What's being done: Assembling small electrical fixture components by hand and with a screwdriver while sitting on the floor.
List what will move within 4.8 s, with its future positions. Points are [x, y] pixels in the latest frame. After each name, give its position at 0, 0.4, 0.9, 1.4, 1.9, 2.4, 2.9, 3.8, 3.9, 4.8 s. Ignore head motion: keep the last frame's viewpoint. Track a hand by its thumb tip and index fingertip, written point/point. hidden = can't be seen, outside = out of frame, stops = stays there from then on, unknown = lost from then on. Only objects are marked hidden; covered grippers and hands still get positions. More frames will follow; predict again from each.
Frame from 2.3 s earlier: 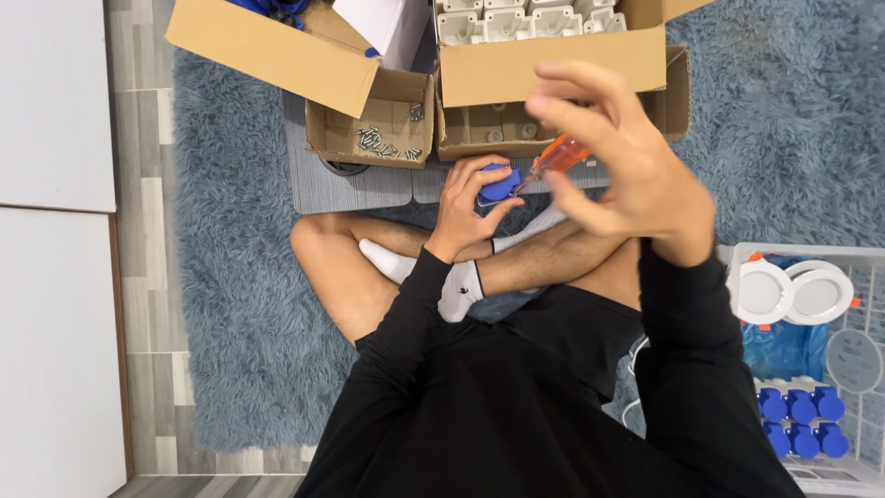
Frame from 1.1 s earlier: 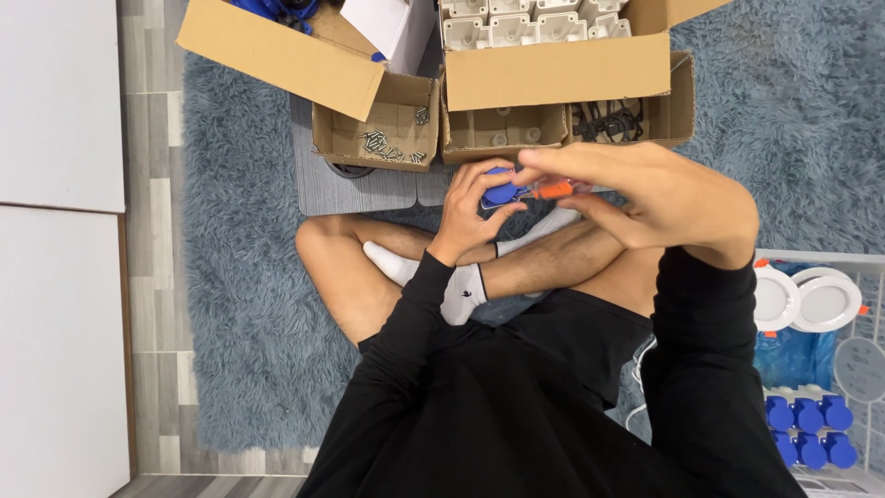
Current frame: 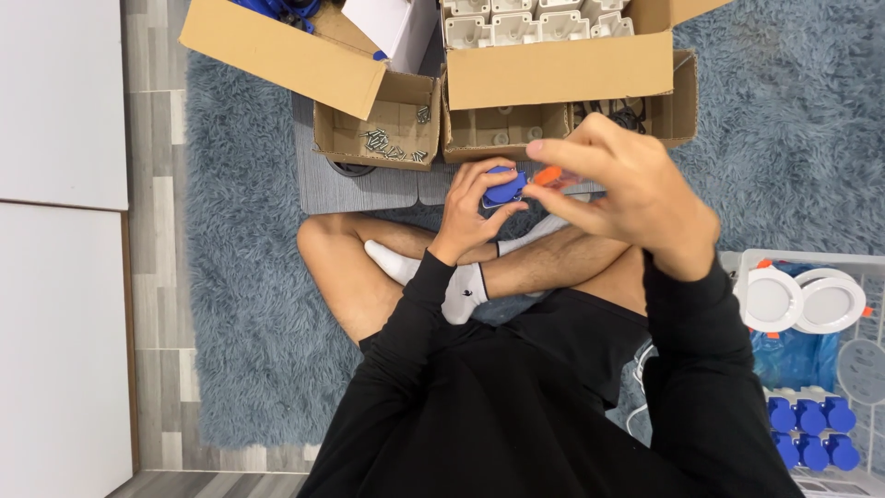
orange-handled screwdriver: [545, 178] [546, 185] [552, 185] [479, 144] [462, 147] [515, 138] [540, 142] [544, 169] [541, 171] [538, 180]
small metal screw: hidden hidden hidden hidden hidden [396, 142] [403, 151] [407, 180] [404, 184] [397, 194]
left hand: [526, 206]/[515, 176] [526, 208]/[515, 177] [524, 212]/[512, 184] [534, 218]/[523, 189] [532, 220]/[521, 196] [536, 213]/[528, 181] [412, 157]/[396, 138] [399, 186]/[395, 181] [399, 186]/[396, 181] [400, 194]/[400, 189]
right hand: [535, 185]/[535, 145] [557, 208]/[541, 172] [547, 205]/[579, 145] [512, 140]/[541, 121] [480, 151]/[500, 127] [558, 135]/[588, 113] [602, 137]/[628, 118] [612, 161]/[635, 143] [610, 163]/[631, 144] [597, 179]/[630, 158]

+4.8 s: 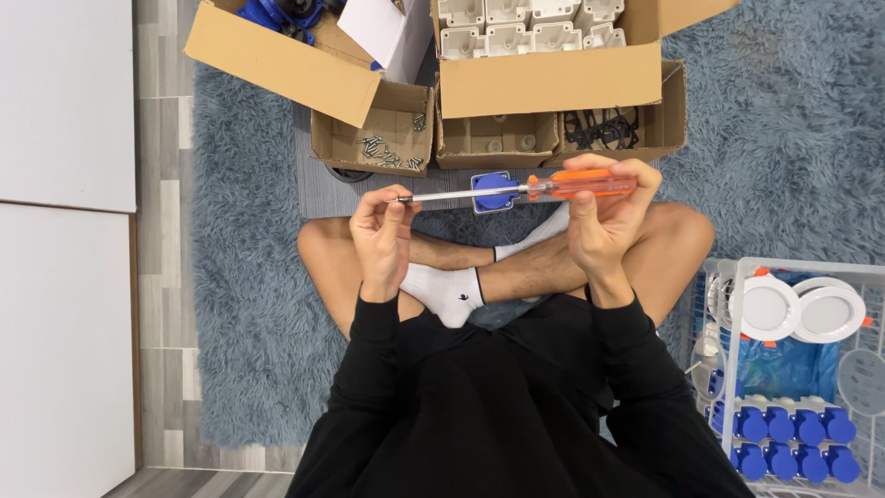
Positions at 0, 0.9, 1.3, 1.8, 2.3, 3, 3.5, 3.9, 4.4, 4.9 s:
orange-handled screwdriver: [531, 188] [495, 226] [457, 233] [388, 203] [435, 185] [450, 191] [449, 203] [456, 209] stops
small metal screw: [396, 201] hidden hidden [453, 203] [471, 203] [478, 211] [478, 213] [480, 214] hidden hidden
left hand: [398, 200]/[398, 196] [489, 234]/[493, 209] [464, 238]/[457, 206] [386, 213]/[317, 188] [442, 194]/[407, 162] [437, 194]/[455, 168] [447, 204]/[464, 175] [472, 217]/[472, 180] [481, 220]/[479, 181] [486, 219]/[480, 176]
right hand: [587, 188]/[620, 167] [473, 236]/[488, 195] [494, 212]/[509, 168] [477, 215]/[491, 186] stops

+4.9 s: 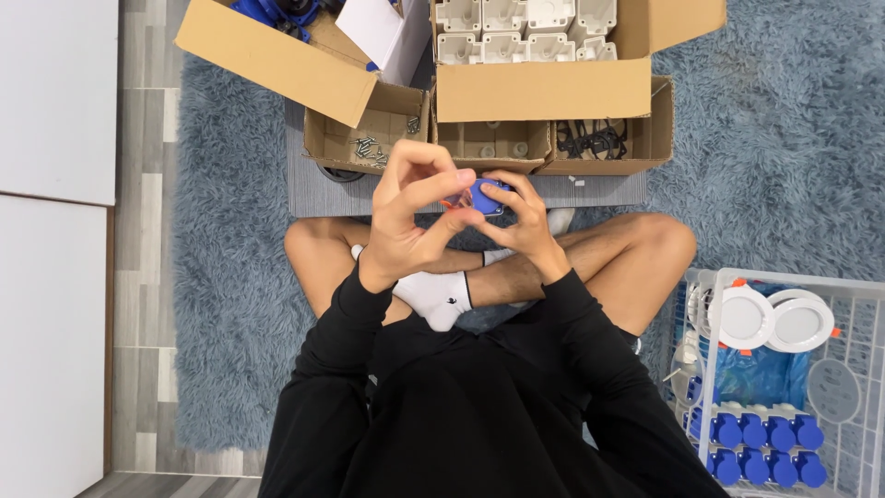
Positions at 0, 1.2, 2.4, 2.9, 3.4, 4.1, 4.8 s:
left hand: [481, 214]/[476, 171] [473, 204]/[483, 167] [468, 199]/[493, 171] [470, 201]/[496, 171] [469, 200]/[495, 171] [482, 203]/[491, 164] [479, 209]/[492, 174]

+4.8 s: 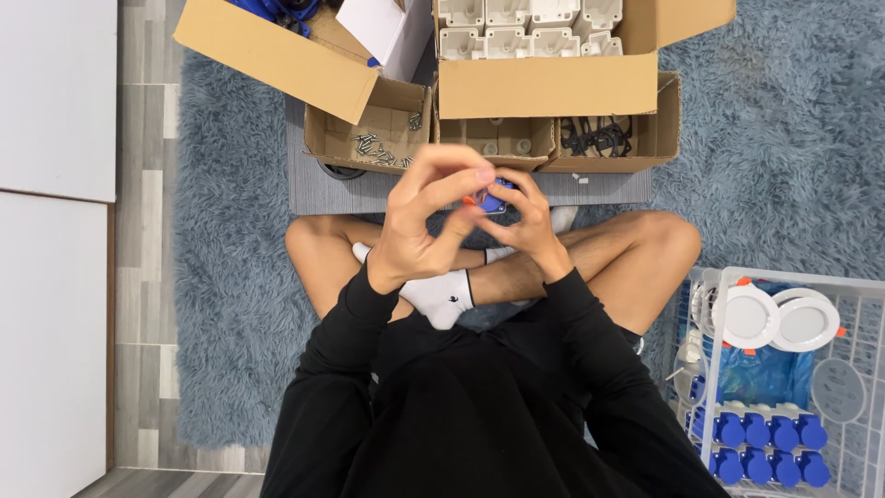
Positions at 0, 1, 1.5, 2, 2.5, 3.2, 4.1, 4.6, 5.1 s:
orange-handled screwdriver: [474, 201] [479, 202] [481, 205] [480, 203] [479, 205] [473, 199] [329, 173] [319, 143] [322, 143]
left hand: [481, 207]/[495, 172] [491, 216]/[500, 175] [501, 222]/[502, 173] [485, 209]/[502, 178] [501, 219]/[500, 174] [490, 208]/[490, 165] [353, 175]/[251, 157] [333, 143]/[273, 140] [333, 146]/[274, 139]

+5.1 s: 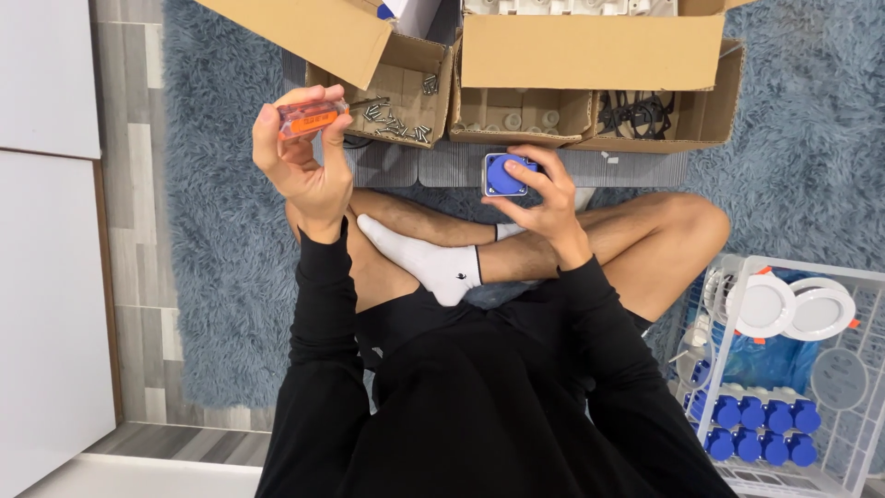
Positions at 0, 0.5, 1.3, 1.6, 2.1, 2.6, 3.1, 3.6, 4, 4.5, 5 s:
orange-handled screwdriver: [329, 113] [303, 123] [317, 204] [382, 218] [384, 218] [385, 214] [342, 193] [396, 150] [438, 147] [490, 130] [500, 125]
small metal screw: hidden [392, 101] [483, 182] [522, 223] [515, 219] [508, 211] [460, 185] [476, 176] [480, 178] hidden hidden
left hand: [340, 114]/[273, 109] [306, 121]/[205, 131] [292, 211]/[160, 211] [372, 224]/[240, 194] [376, 222]/[253, 193] [383, 218]/[264, 191] [344, 195]/[205, 188] [424, 158]/[328, 125] [465, 163]/[402, 114] [508, 144]/[504, 88] [528, 145]/[524, 80]
right hand: [486, 198]/[506, 165] [489, 192]/[507, 164] [500, 200]/[518, 170] [516, 222]/[510, 192] [515, 223]/[513, 205] [505, 219]/[507, 206] [478, 197]/[483, 183] [487, 199]/[495, 203] stops

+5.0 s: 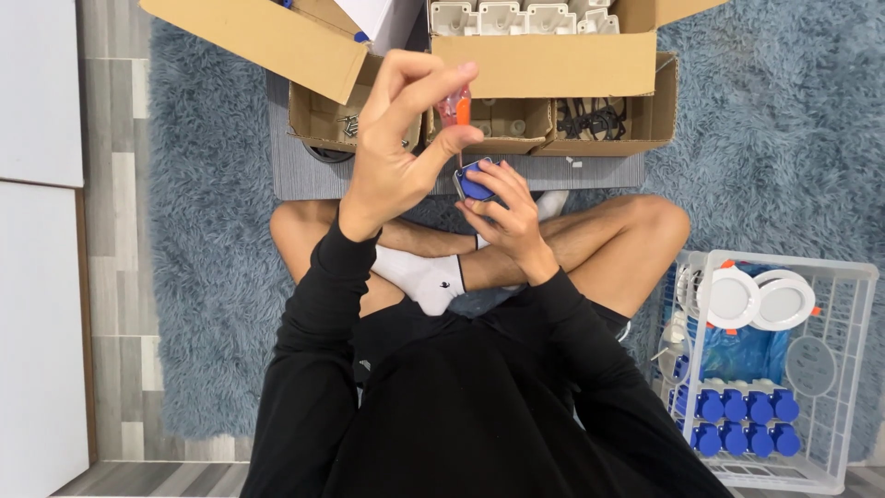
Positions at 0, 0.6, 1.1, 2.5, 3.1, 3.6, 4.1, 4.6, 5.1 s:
orange-handled screwdriver: [458, 116] [457, 115] [460, 120] [467, 127] [470, 128] stops
left hand: [485, 134]/[474, 74] [490, 129]/[476, 74] [493, 137]/[479, 83] [485, 139]/[489, 92] [496, 147]/[490, 94] [501, 147]/[496, 96] [500, 142]/[492, 95] [496, 143]/[494, 96] [500, 143]/[499, 100]

